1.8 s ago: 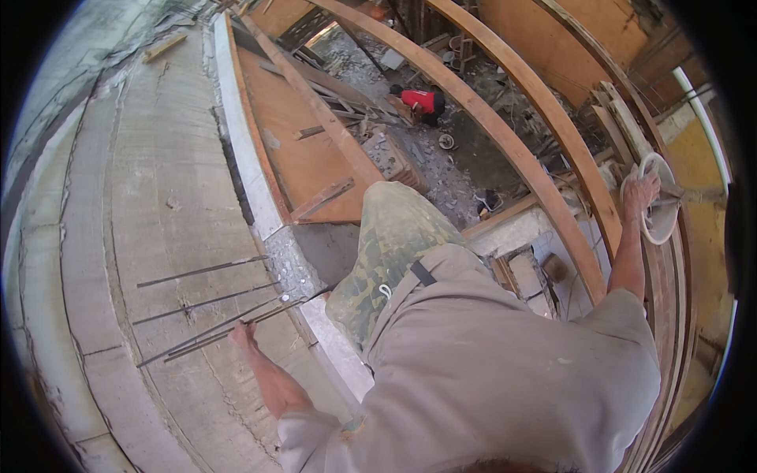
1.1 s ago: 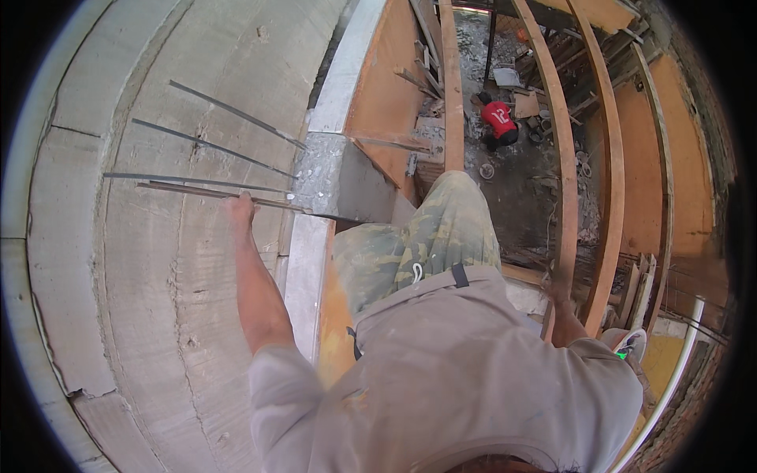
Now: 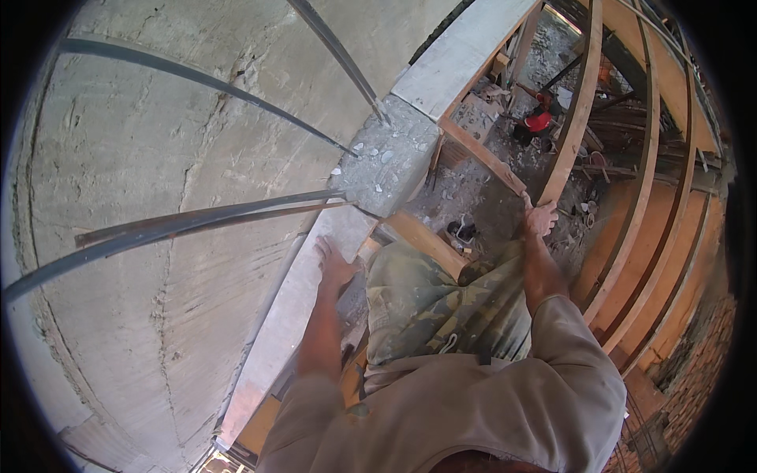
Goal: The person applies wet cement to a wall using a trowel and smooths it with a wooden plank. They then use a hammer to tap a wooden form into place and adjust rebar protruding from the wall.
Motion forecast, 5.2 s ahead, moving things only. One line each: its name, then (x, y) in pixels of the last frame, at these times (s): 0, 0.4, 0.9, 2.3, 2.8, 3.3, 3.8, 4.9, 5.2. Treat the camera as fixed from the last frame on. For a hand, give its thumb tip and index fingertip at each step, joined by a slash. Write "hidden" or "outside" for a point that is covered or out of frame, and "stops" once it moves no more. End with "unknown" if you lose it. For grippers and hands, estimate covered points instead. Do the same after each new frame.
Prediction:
left hand: (363, 265)/(324, 237) (364, 279)/(324, 249) (359, 280)/(323, 245) (333, 290)/(297, 271) (342, 290)/(303, 270) (348, 246)/(312, 235) (418, 237)/(394, 221) (455, 203)/(433, 171) (444, 156)/(422, 121)
right hand: (526, 194)/(560, 206) (535, 200)/(560, 214) (535, 200)/(560, 215) (416, 286)/(419, 249) (519, 267)/(531, 240) (552, 314)/(560, 301) (558, 335)/(563, 328) (583, 333)/(592, 325) (564, 294)/(576, 283)

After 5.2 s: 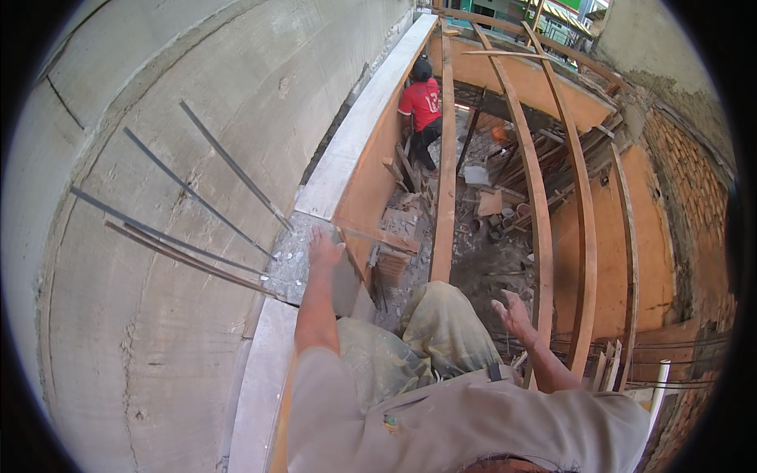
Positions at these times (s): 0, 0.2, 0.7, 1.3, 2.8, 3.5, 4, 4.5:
left hand: (343, 248)/(319, 226) (336, 238)/(315, 212) (340, 237)/(321, 215) (341, 236)/(322, 214) (339, 237)/(327, 212) stops
right hand: (494, 304)/(503, 291) (448, 274)/(464, 256) (421, 281)/(438, 258) (424, 282)/(437, 260) (355, 222)/(364, 200) (334, 199)/(349, 200) (336, 201)/(351, 203) (346, 221)/(361, 208)

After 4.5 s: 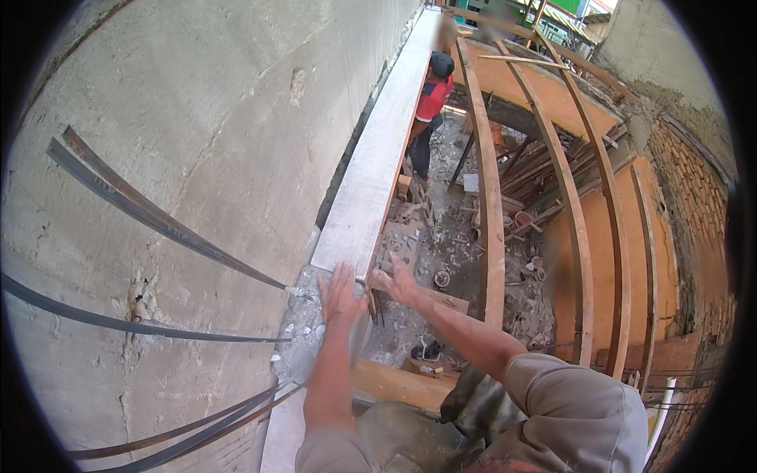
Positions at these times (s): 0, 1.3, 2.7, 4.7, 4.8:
left hand: (364, 297)/(350, 267) (380, 297)/(357, 267) (337, 353)/(322, 338) (398, 393)/(366, 371) (398, 388)/(366, 368)
right hand: (377, 273)/(393, 253) (541, 369)/(553, 349) (585, 472)/(584, 470) (609, 461)/(614, 460) (610, 461)/(614, 459)

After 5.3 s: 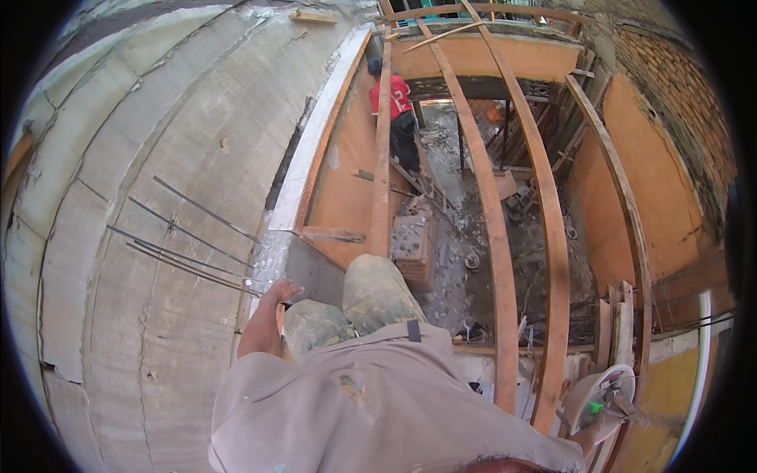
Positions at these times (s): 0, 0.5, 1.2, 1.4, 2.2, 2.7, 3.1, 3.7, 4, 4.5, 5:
small sledgehammer with wooden handle: (625, 408) (625, 408) (625, 408) (625, 408) (625, 408) (625, 408) (625, 408) (625, 408) (625, 408) (631, 422) (637, 419)
green and black tape measure: (595, 408) (595, 408) (595, 408) (595, 408) (593, 404) (592, 424) stops
left hand: (303, 294)/(293, 289) (305, 283)/(296, 279) (302, 267)/(300, 263) (298, 271)/(296, 266) (302, 267)/(303, 259) (301, 263)/(298, 259) (292, 264)/(288, 260) (292, 278)/(290, 272) (300, 278)/(296, 274) (303, 282)/(298, 276) (329, 297)/(320, 288)
right hand: (614, 405)/(625, 403) (599, 413)/(604, 409) (598, 424)/(596, 426) (598, 420)/(594, 421) (592, 400)/(598, 407) (593, 390)/(593, 389) (595, 394)/(593, 395) (594, 394)/(594, 394) (593, 392)/(603, 387) (615, 401)/(613, 407) (673, 417)/(677, 415)

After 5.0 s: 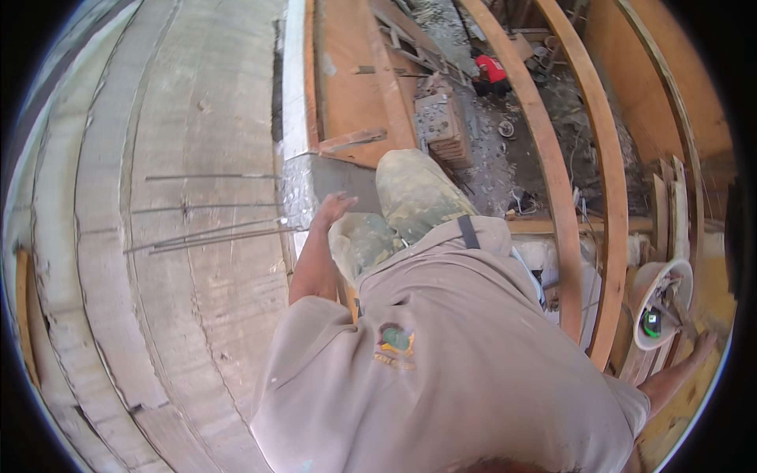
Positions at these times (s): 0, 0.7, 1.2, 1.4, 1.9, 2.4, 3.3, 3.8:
small sledgehammer with wooden handle: (679, 322) (688, 301) (709, 236) (696, 188) (446, 191) (430, 193) (407, 134) (327, 111)
left hand: (357, 202)/(344, 195) (358, 211)/(346, 204) (368, 195)/(356, 186) (406, 172)/(395, 155) (447, 194)/(449, 175) (450, 174)/(457, 169) (297, 152)/(297, 150) (303, 145)/(303, 141)
right hand: (708, 334)/(711, 334) (711, 310)/(708, 314) (725, 256)/(725, 261) (710, 198)/(715, 192) (468, 162)/(467, 152) (454, 169)/(443, 160) (441, 170)/(451, 166) (336, 141)/(343, 141)

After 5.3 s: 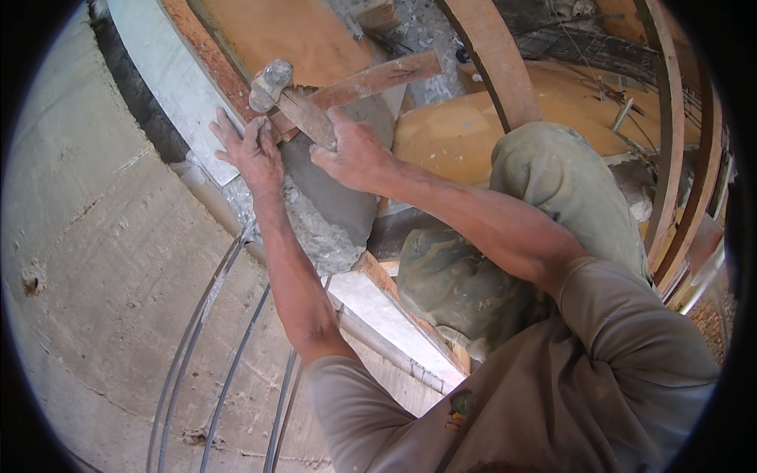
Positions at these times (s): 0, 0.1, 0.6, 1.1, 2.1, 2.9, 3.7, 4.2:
small sledgehammer with wooden handle: (296, 109) (291, 115) (286, 118) (299, 115) (300, 107) (295, 125) (312, 83) (299, 102)
left hand: (267, 124)/(265, 119) (266, 126)/(265, 120) (265, 130)/(266, 123) (268, 129)/(269, 122) (288, 158)/(241, 135) stops
right hand: (319, 153)/(331, 127) (318, 154)/(330, 128) (321, 157)/(332, 130) (323, 156)/(336, 131) (313, 152)/(330, 128) (313, 144)/(333, 126) (314, 133)/(335, 119) (321, 129)/(338, 112)

